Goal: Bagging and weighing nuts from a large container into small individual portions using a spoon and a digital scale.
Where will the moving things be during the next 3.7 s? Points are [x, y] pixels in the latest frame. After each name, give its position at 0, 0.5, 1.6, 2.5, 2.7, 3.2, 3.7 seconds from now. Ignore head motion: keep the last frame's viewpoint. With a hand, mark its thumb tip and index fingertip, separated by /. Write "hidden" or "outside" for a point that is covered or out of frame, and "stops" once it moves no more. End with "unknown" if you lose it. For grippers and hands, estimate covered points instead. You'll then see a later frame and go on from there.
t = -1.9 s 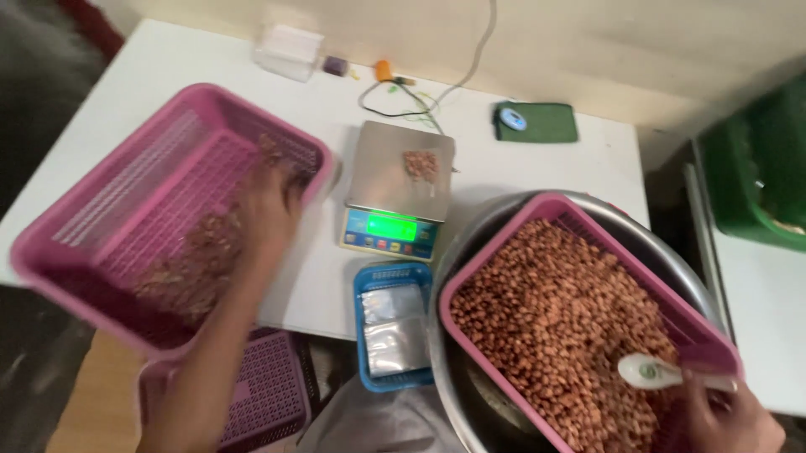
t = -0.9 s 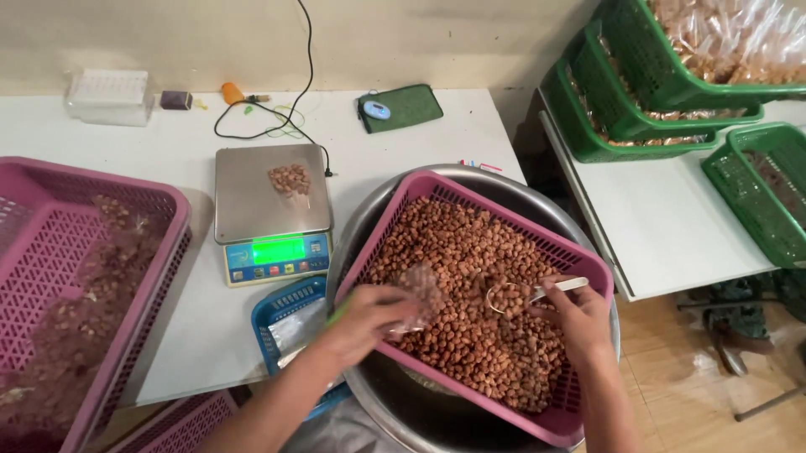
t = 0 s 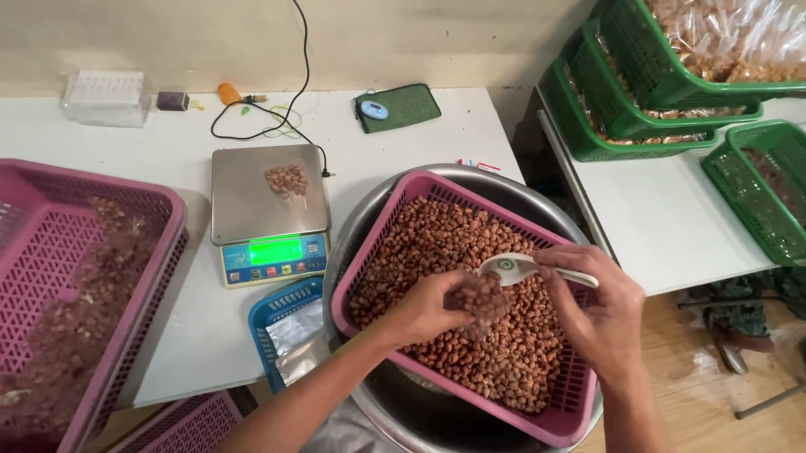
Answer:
white soup spoon: [529, 268] [511, 293] [531, 292] [560, 270] stops
small clear bag of nuts: [287, 182] [287, 182] [287, 182] [480, 295] stops
small clear bag of nuts: [479, 301] [453, 301] [248, 192] [242, 187] stops
left hand: [473, 320]/[483, 291] [460, 310]/[462, 292] [259, 198]/[263, 183] [479, 330]/[484, 271] [478, 326]/[484, 263] [473, 318]/[481, 265] [483, 319]/[486, 282]
right hand: [545, 268]/[541, 261] [526, 286]/[523, 285] [539, 288]/[543, 286] [580, 264]/[578, 257] [583, 258]/[582, 255] stops

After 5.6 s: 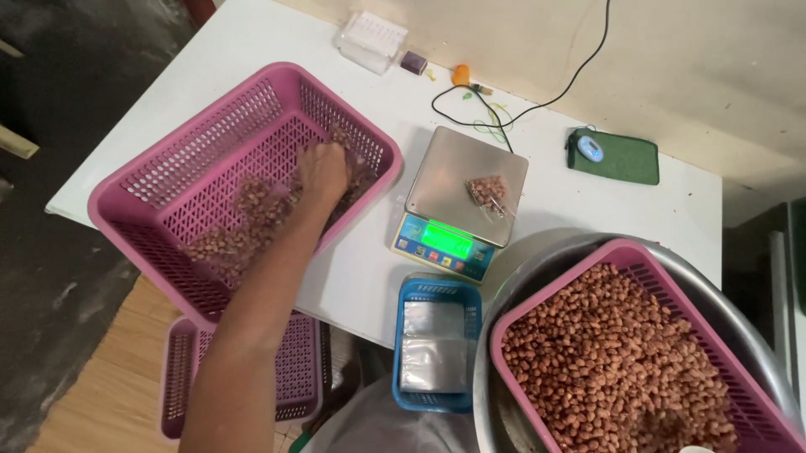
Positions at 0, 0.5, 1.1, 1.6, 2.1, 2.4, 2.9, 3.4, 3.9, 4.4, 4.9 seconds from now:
white soup spoon: hidden hidden outside [707, 440] outside [705, 447] [751, 443] [797, 446] [792, 434] outside [747, 448]
small clear bag of nuts: [489, 194] [489, 194] [489, 194] [489, 194] [489, 194] [489, 194] [489, 194] [489, 194] [489, 194] [489, 194] [513, 206]
small clear bag of nuts: [340, 154] [303, 123] hidden hidden hidden hidden hidden hidden hidden hidden hidden
small clear bag of nuts: hidden hidden hidden [439, 320] [510, 340] [589, 379] [613, 380] [671, 419] [660, 413] [490, 183] [452, 171]
left hand: [348, 170]/[339, 166] [301, 110]/[301, 115] [369, 163]/[352, 140] [454, 339]/[452, 338] [529, 355]/[543, 347] [621, 401]/[627, 400] [639, 399]/[629, 388] [688, 450]/[698, 426] [675, 440]/[693, 410] [523, 190]/[523, 182] [524, 198]/[527, 194]

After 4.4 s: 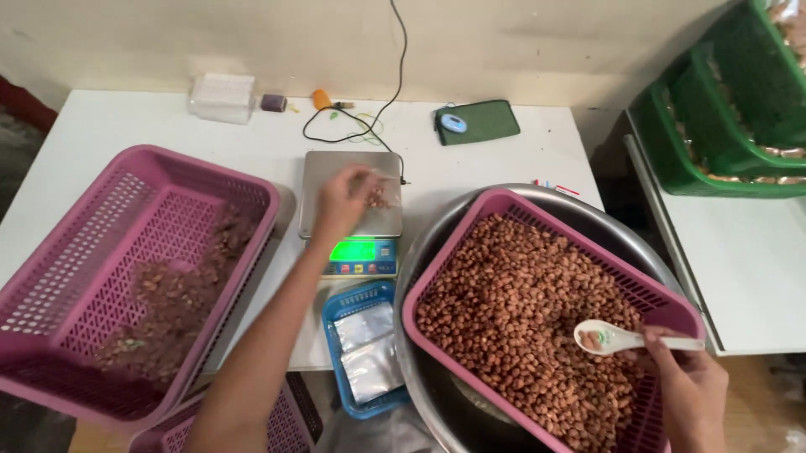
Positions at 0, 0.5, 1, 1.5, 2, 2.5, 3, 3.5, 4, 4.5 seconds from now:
white soup spoon: [625, 340] [611, 326] [531, 318] [531, 333] [528, 327] [636, 344] [612, 341] [609, 337] [597, 335] [581, 310]
small clear bag of nuts: [379, 196] [384, 199] [506, 344] [509, 338] [495, 341] [156, 259] hidden hidden hidden hidden
small clear bag of nuts: [358, 186] [323, 188] stops
small clear bag of nuts: hidden hidden hidden hidden hidden hidden hidden [370, 326] [457, 301] [532, 332]
left hand: [375, 184]/[374, 177] [374, 191]/[377, 186] [524, 370]/[523, 296] [516, 366]/[516, 289] [481, 374]/[492, 314] [145, 239]/[149, 227] [224, 241]/[210, 225] [367, 335]/[370, 341] [466, 321]/[468, 316] [542, 345]/[547, 329]
right hand: [647, 336]/[645, 331] [623, 327]/[619, 312] [511, 344]/[510, 329] [511, 354]/[506, 334] [507, 342]/[501, 330] [586, 339]/[588, 331] [602, 348]/[600, 322] [617, 332]/[615, 332] [607, 327]/[605, 324] [585, 322]/[581, 309]

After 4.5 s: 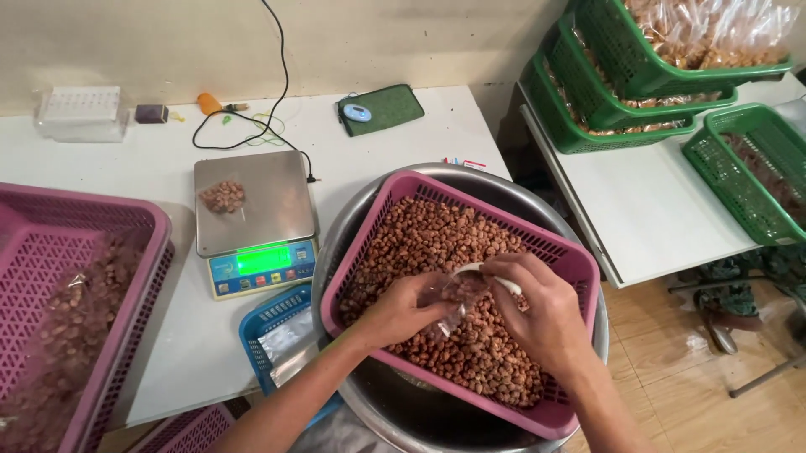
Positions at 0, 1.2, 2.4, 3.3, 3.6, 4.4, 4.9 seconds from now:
white soup spoon: [481, 272] [502, 280] [527, 290] [560, 267] [522, 287] [512, 273] [502, 264]
small clear bag of nuts: [451, 302] [437, 306] [276, 192] stops
small clear bag of nuts: hidden hidden hidden [307, 326] [303, 328] [424, 295] [462, 296]
left hand: [457, 312]/[460, 296] [440, 327]/[452, 285] [230, 215]/[228, 197] [308, 349]/[299, 324] [301, 334]/[304, 335] [427, 304]/[423, 294] [458, 315]/[463, 283]
right hand: [487, 282]/[481, 272] [512, 279]/[510, 268] [539, 288]/[538, 282] [569, 270]/[577, 267] [525, 287]/[524, 282] [525, 269]/[523, 263] [515, 264]/[508, 258]

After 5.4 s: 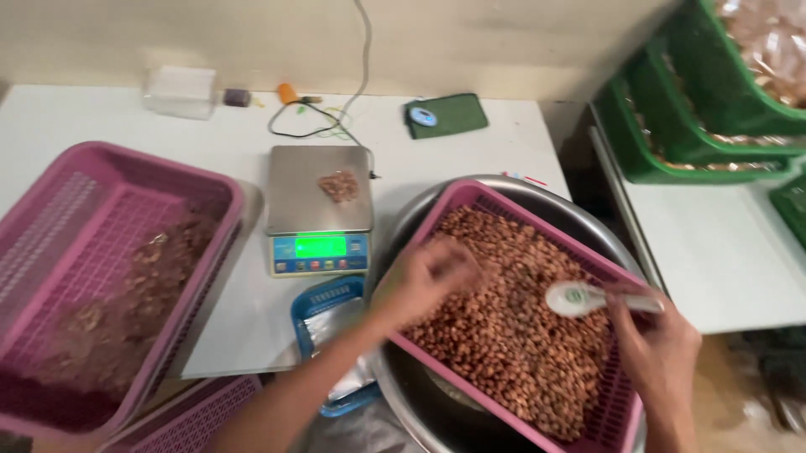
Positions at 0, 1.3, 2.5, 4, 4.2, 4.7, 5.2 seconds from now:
white soup spoon: [594, 299] [564, 320] [551, 316] [563, 316] [562, 311] [556, 285] [576, 299]
small clear bag of nuts: [340, 186] [459, 286] [469, 325] hidden hidden hidden hidden
small clear bag of nuts: [463, 271] [303, 183] stops
small clear bag of nuts: hidden hidden hidden [393, 299] [447, 300] [518, 316] [503, 319]
left hand: [469, 268]/[470, 263] [467, 333]/[473, 287] [472, 342]/[475, 313] [393, 297]/[397, 286] [457, 307]/[456, 306] [516, 330]/[522, 310] [509, 310]/[511, 305]
right hand: [613, 297]/[611, 288] [580, 318]/[577, 312] [513, 310]/[513, 297] [558, 309]/[556, 309] [572, 301]/[571, 300] [567, 293]/[563, 283] [592, 297]/[592, 287]

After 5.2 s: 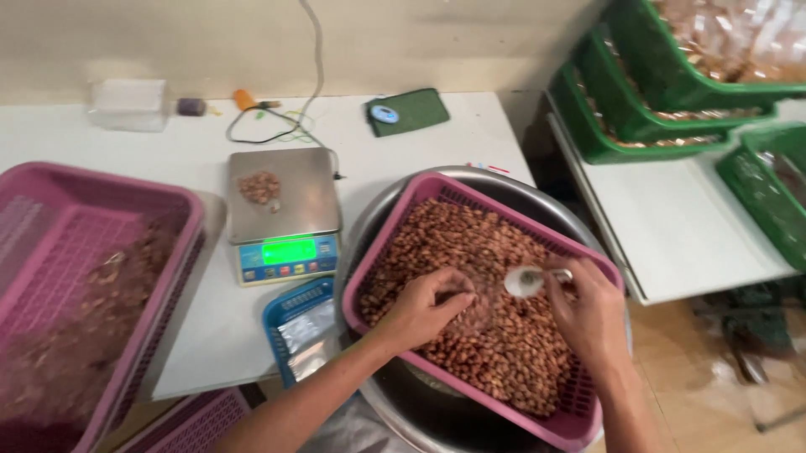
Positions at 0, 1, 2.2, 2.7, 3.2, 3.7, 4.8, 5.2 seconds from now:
white soup spoon: [534, 278] [554, 299] [536, 302] [521, 287] [515, 261] [545, 272] [533, 291] [561, 280]
small clear bag of nuts: [259, 189] [189, 203] hidden hidden hidden hidden hidden hidden
small clear bag of nuts: [469, 306] [315, 185] [315, 185] [315, 185] [315, 185] [315, 185] [334, 220] [476, 322]
small clear bag of nuts: hidden hidden [317, 297] [442, 284] [486, 293] [453, 292] [258, 187] [258, 187]
left hand: [471, 295]/[473, 290] [166, 186]/[170, 181] [306, 302]/[318, 293] [453, 293]/[445, 288] [484, 304]/[488, 281] [449, 271]/[450, 274] [316, 212]/[311, 203] [466, 345]/[479, 301]
right hand: [548, 274]/[547, 265] [568, 292]/[579, 282] [540, 295]/[538, 295] [538, 281]/[536, 277] [528, 269]/[520, 256] [560, 273]/[561, 263] [544, 296]/[543, 290] [583, 280]/[583, 274]

